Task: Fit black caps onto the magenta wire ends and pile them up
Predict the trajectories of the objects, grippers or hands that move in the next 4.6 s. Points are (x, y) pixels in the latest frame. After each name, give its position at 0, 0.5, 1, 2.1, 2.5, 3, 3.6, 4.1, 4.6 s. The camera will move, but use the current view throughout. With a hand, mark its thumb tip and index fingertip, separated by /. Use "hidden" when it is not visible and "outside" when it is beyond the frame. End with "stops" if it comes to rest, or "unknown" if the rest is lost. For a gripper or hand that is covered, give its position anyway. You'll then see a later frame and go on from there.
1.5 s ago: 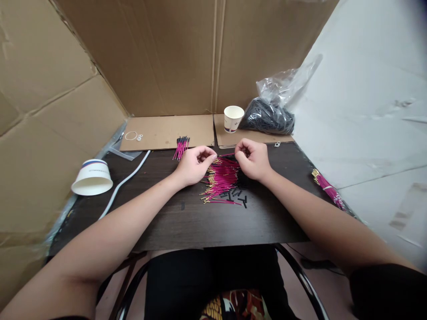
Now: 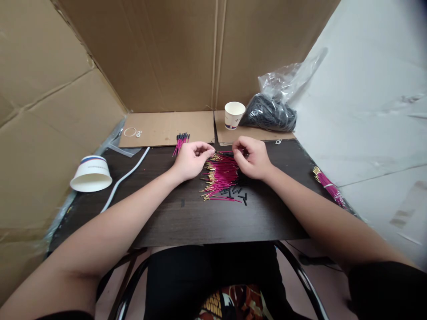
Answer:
magenta wire with brass tip: (225, 152) (223, 154) (223, 154) (225, 151) (223, 153) (217, 148) hidden hidden hidden
small black cap: (215, 151) (216, 152) (217, 152) (219, 148) (225, 142) (219, 137) hidden hidden hidden
left hand: (215, 152)/(214, 152) (216, 154)/(215, 154) (216, 153)/(216, 154) (217, 157)/(215, 151) (224, 161)/(223, 161) (218, 157)/(215, 161) (186, 150)/(182, 153) (190, 149)/(187, 150) (204, 162)/(207, 161)
right hand: (235, 153)/(237, 156) (226, 157)/(228, 160) (227, 155)/(228, 158) (227, 150)/(229, 154) (220, 151)/(223, 156) (220, 152)/(221, 154) (224, 159)/(223, 160) (223, 174)/(222, 166) (224, 169)/(224, 171)

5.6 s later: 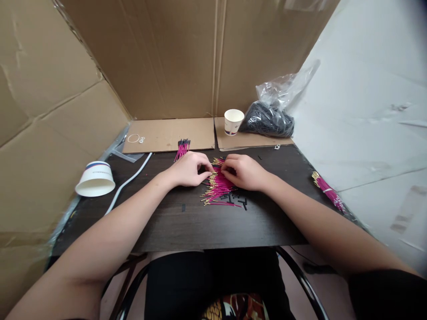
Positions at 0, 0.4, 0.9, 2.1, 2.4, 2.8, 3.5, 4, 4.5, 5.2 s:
small black cap: hidden hidden hidden (214, 161) (214, 161) (215, 160) (219, 159) (221, 148) hidden hidden
left hand: (210, 174)/(212, 174) (209, 175)/(211, 175) (210, 162)/(208, 161) (215, 164)/(212, 164) (215, 164)/(212, 163) (216, 162)/(213, 162) (221, 167)/(218, 163) (218, 164)/(216, 167) (185, 152)/(182, 156) (203, 158)/(199, 160)
right hand: (224, 172)/(224, 174) (225, 172)/(225, 173) (226, 160)/(227, 162) (224, 163)/(225, 165) (225, 163)/(226, 164) (225, 163)/(226, 164) (221, 159)/(223, 160) (220, 159)/(221, 158) (228, 164)/(226, 164) (227, 164)/(227, 166)

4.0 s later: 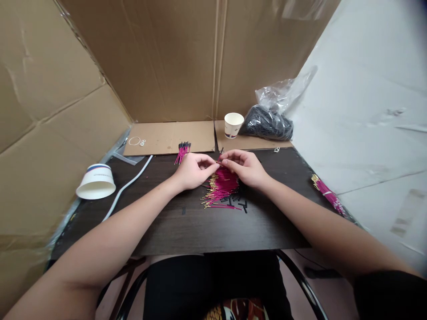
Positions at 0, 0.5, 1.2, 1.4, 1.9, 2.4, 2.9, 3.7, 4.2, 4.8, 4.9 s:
left hand: (219, 167)/(216, 169) (185, 155)/(183, 158) (203, 160)/(200, 163) (210, 164)/(208, 166) (204, 164)/(206, 167) (206, 160)/(208, 164) (214, 159)/(216, 156) (215, 160)/(216, 158) (218, 161)/(218, 160) stops
right hand: (221, 162)/(221, 161) (228, 167)/(226, 167) (227, 166)/(227, 169) (227, 166)/(227, 169) (228, 160)/(227, 161) (226, 161)/(225, 163) (227, 159)/(225, 161) (227, 161)/(226, 162) stops

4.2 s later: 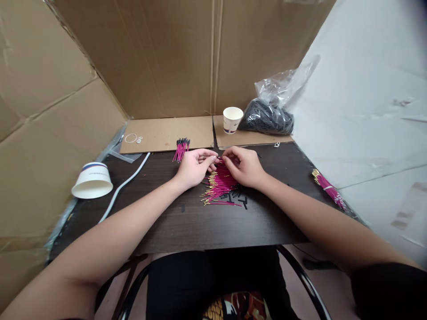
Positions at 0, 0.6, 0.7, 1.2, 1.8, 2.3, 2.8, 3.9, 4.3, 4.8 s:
small black cap: (218, 157) (218, 157) (218, 158) (218, 157) (216, 159) (217, 158) (223, 143) hidden hidden hidden
left hand: (217, 158)/(217, 156) (217, 158)/(217, 158) (218, 159)/(218, 158) (218, 159)/(218, 157) (212, 158)/(214, 158) (215, 159)/(215, 155) (221, 162)/(219, 161) (185, 151)/(180, 155) (185, 153)/(180, 156) (204, 163)/(202, 162)
right hand: (225, 159)/(224, 160) (224, 159)/(224, 161) (224, 159)/(223, 161) (223, 159)/(222, 161) (223, 161)/(222, 164) (225, 159)/(225, 161) (222, 154)/(225, 157) (224, 163)/(223, 165) (224, 163)/(224, 164) (223, 169)/(223, 164)

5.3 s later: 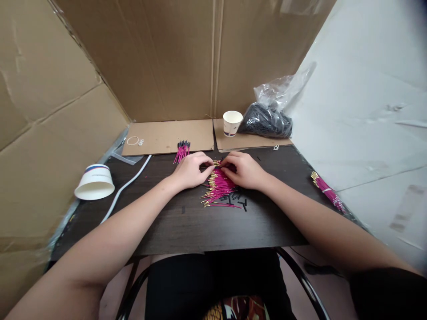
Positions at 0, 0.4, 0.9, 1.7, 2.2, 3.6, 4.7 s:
left hand: (213, 168)/(213, 167) (214, 167)/(216, 166) (212, 166)/(211, 167) (213, 165)/(215, 161) (219, 171)/(224, 168) (217, 162)/(215, 160) (217, 161)/(215, 159)
right hand: (224, 170)/(222, 169) (224, 168)/(223, 170) (225, 166)/(225, 168) (233, 155)/(226, 155) (232, 157)/(228, 159) (230, 157)/(229, 160) (226, 158)/(226, 162)

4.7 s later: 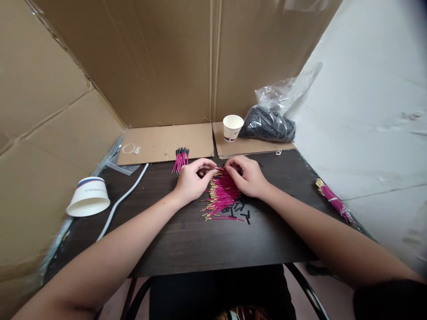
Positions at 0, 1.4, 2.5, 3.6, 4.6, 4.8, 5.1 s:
small black cap: (218, 168) (217, 168) (227, 157) hidden hidden hidden hidden
left hand: (218, 170)/(216, 167) (218, 173)/(214, 162) (223, 177)/(222, 179) (186, 166)/(184, 170) (211, 173)/(213, 173) (210, 173)/(211, 174) (209, 170)/(210, 173)

